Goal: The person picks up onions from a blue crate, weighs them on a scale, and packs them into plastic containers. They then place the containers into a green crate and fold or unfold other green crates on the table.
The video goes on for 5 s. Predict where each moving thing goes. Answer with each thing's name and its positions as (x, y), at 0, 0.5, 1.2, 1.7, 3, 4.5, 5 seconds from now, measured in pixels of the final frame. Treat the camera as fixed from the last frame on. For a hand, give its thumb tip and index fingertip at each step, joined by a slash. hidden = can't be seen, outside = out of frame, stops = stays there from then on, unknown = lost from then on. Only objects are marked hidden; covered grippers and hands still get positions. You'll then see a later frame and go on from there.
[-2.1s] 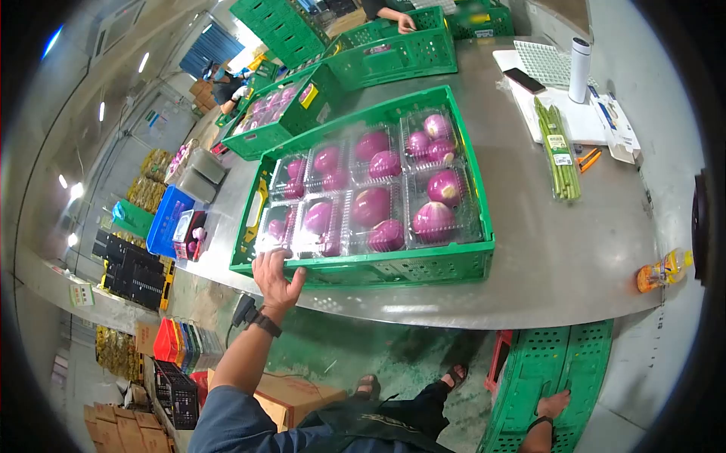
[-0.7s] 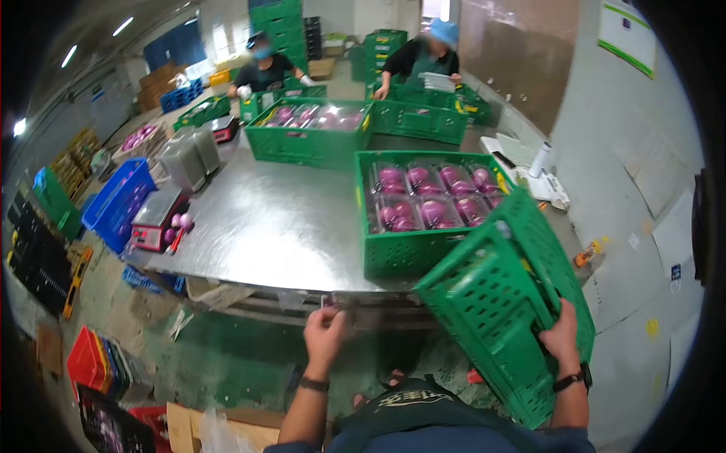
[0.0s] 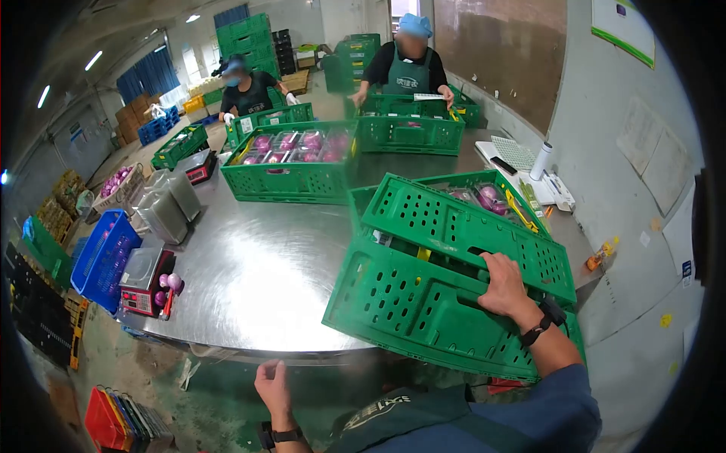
green folding crate: (454, 277) (364, 302) (233, 285) (240, 272) (221, 253) (233, 271) (233, 266)
left hand: (279, 362)/(278, 364) (227, 329)/(227, 329) (159, 335)/(160, 336) (176, 295)/(175, 297) (184, 295)/(189, 287) (200, 309)/(196, 298) (197, 311)/(193, 298)
right hand: (485, 293)/(484, 257) (393, 323)/(397, 284) (238, 284)/(234, 265) (248, 275)/(250, 252) (276, 242)/(291, 212) (258, 311)/(255, 290) (246, 294)/(259, 292)

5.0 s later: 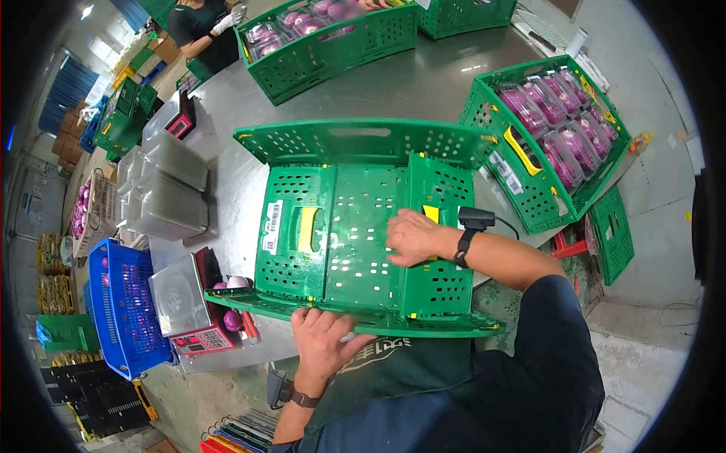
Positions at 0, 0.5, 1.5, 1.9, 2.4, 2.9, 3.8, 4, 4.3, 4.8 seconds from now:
green folding crate: (363, 232) (378, 231) (401, 231) (398, 231) (393, 231) (406, 215) (359, 207) (346, 208) (338, 214) (338, 214)
pale purple onion: (237, 283) (237, 283) (237, 283) (237, 283) (237, 283) (237, 283) (197, 329) (202, 370) (190, 394) (147, 397)
left hand: (370, 337)/(351, 324) (352, 334)/(337, 318) (331, 257)/(341, 238) (341, 281)/(354, 264) (264, 241)/(247, 235) (190, 231)/(187, 226) (185, 314)/(202, 303) (186, 363)/(197, 351) (181, 391)/(183, 380) (139, 393)/(143, 385)
right hand: (392, 260)/(404, 248) (499, 271)/(499, 250) (529, 293)/(540, 268) (528, 294)/(538, 269) (532, 295)/(542, 272) (528, 309)/(539, 288) (349, 355)/(357, 341) (303, 358)/(308, 331) (275, 366)/(279, 340) (207, 378)/(201, 372)

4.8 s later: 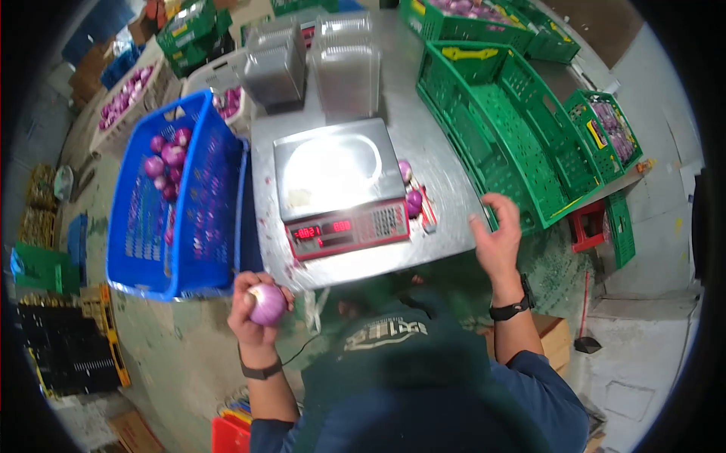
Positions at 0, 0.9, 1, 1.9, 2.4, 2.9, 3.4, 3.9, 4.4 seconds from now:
pale purple onion: (265, 304) (164, 310) (164, 294) (209, 187) (306, 177) (321, 174) (316, 159) (330, 155) (337, 168)
red onion: hidden hidden hidden (179, 202) (179, 202) (180, 197) (168, 192) (113, 195) (304, 151)
red onion: hidden hidden hidden (124, 232) (169, 216) (159, 219) (146, 224) (126, 232) (315, 191)
clear plastic clamshell container: hidden (346, 62) (344, 64) (322, 161) stops
left hand: (245, 296)/(256, 281) (138, 309)/(147, 292) (138, 286)/(143, 270) (190, 183)/(218, 166) (166, 205)/(164, 200) (181, 198)/(178, 201) (174, 193)/(174, 197) (98, 200)/(115, 182) (320, 161)/(301, 138)
right hand: (476, 218)/(486, 201) (342, 62)/(351, 61) (342, 62)/(353, 58) (218, 218)/(218, 166) (301, 191)/(309, 160) (316, 191)/(326, 156) (312, 175)/(320, 140) (326, 172)/(328, 135) (336, 186)/(333, 151)

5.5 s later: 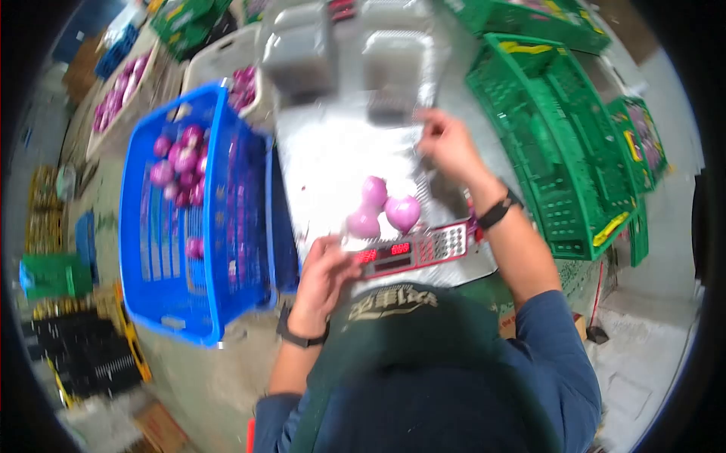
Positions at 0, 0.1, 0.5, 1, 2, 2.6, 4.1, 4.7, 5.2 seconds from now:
pale purple onion: (403, 212) (403, 212) (403, 212) (403, 212) (421, 195) (547, 34) hidden hidden hidden
red onion: (373, 193) (373, 193) (373, 193) (373, 193) (382, 183) (506, 21) hidden hidden hidden
red onion: (363, 223) (363, 223) (363, 223) (363, 223) (395, 210) (526, 66) hidden hidden hidden
clear plastic clamshell container: (380, 193) (386, 194) (386, 206) (385, 200) (401, 191) (528, 36) (538, 114) hidden hidden
clear plastic clamshell container: hidden hidden hidden hidden hidden hidden (382, 65) (400, 28) (402, 66)
left hand: (341, 251)/(340, 238) (332, 253)/(337, 242) (345, 243)/(337, 241) (355, 247)/(347, 241) (377, 234)/(366, 225) (306, 224)/(298, 218) (194, 276)/(209, 289) (177, 287)/(178, 293) (175, 239)/(173, 242)
right hand: (420, 145)/(415, 119) (444, 188)/(428, 151) (429, 229)/(431, 208) (488, 182)/(503, 161) (441, 208)/(438, 201) (572, 37)/(545, 24) (555, 101)/(578, 112) (396, 52)/(405, 51) (382, 135)/(390, 124)

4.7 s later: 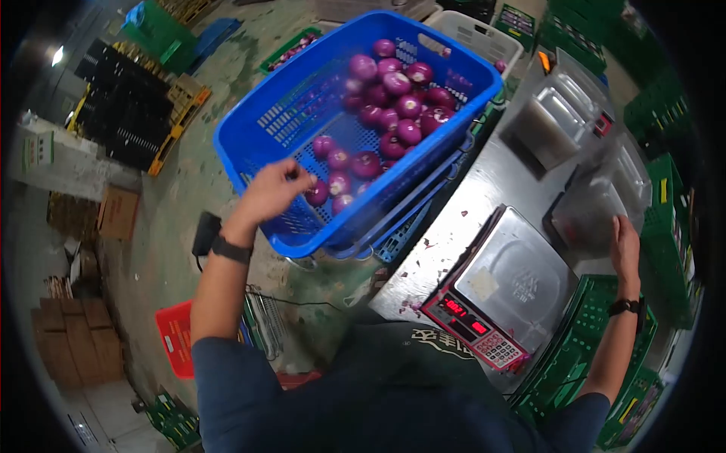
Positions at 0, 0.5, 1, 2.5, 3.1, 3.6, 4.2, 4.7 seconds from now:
clear plastic clamshell container: (618, 187) (603, 222) (523, 274) (517, 273) stops
red onion: (338, 160) (338, 160) hidden (538, 274) (542, 296) (541, 300) (537, 283) (549, 316)
left hand: (313, 180)/(303, 183) (325, 127)/(318, 125) (335, 160)/(350, 149) (375, 173)/(358, 173) (383, 130)/(385, 145) (343, 164)/(339, 145) (358, 159)/(369, 158) (366, 202)/(366, 185)
right hand: (615, 219)/(617, 222) (566, 263)/(580, 267) (483, 290)/(500, 267) (533, 255)/(545, 242) (545, 285)/(557, 269) (542, 289)/(555, 275) (539, 272)/(549, 259) (560, 308)/(572, 296)

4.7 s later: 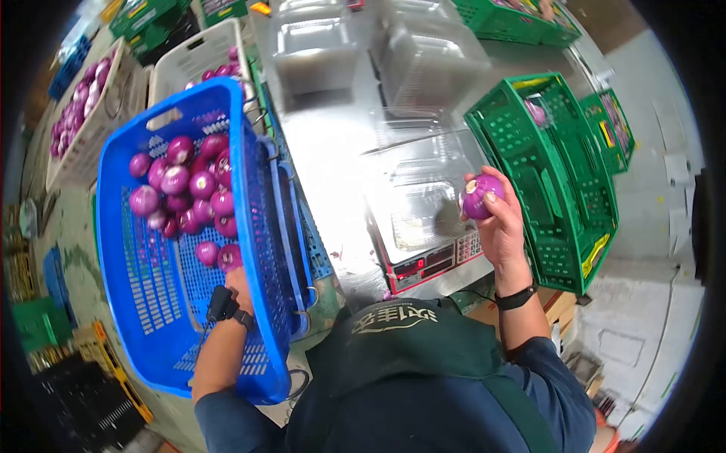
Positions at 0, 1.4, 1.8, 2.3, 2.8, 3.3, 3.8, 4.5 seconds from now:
clear plastic clamshell container: (422, 198) (422, 198) (422, 198) (422, 188) (420, 208) (537, 151) (568, 152) (550, 133)
red onion: (482, 196) (458, 220) (456, 218) (456, 218) (456, 218) (568, 167) (576, 159) hidden
red onion: hidden (436, 196) (432, 196) (432, 196) (432, 196) (535, 139) (569, 147) hidden
dark red onion: hidden hidden (419, 224) (417, 224) (417, 224) (536, 187) (569, 163) hidden
left hand: (265, 285)/(250, 275) (449, 211)/(436, 177) (424, 222)/(404, 206) (409, 256)/(401, 243) (411, 251)/(401, 250) (508, 248)/(502, 232) (292, 303)/(280, 304) (243, 324)/(256, 326)
right hand: (488, 195)/(484, 167) (466, 236)/(471, 202) (486, 188)/(487, 174) (466, 153)/(463, 124) (489, 232)/(481, 207) (583, 181)/(588, 162) (581, 149)/(587, 151) (560, 126)/(566, 123)

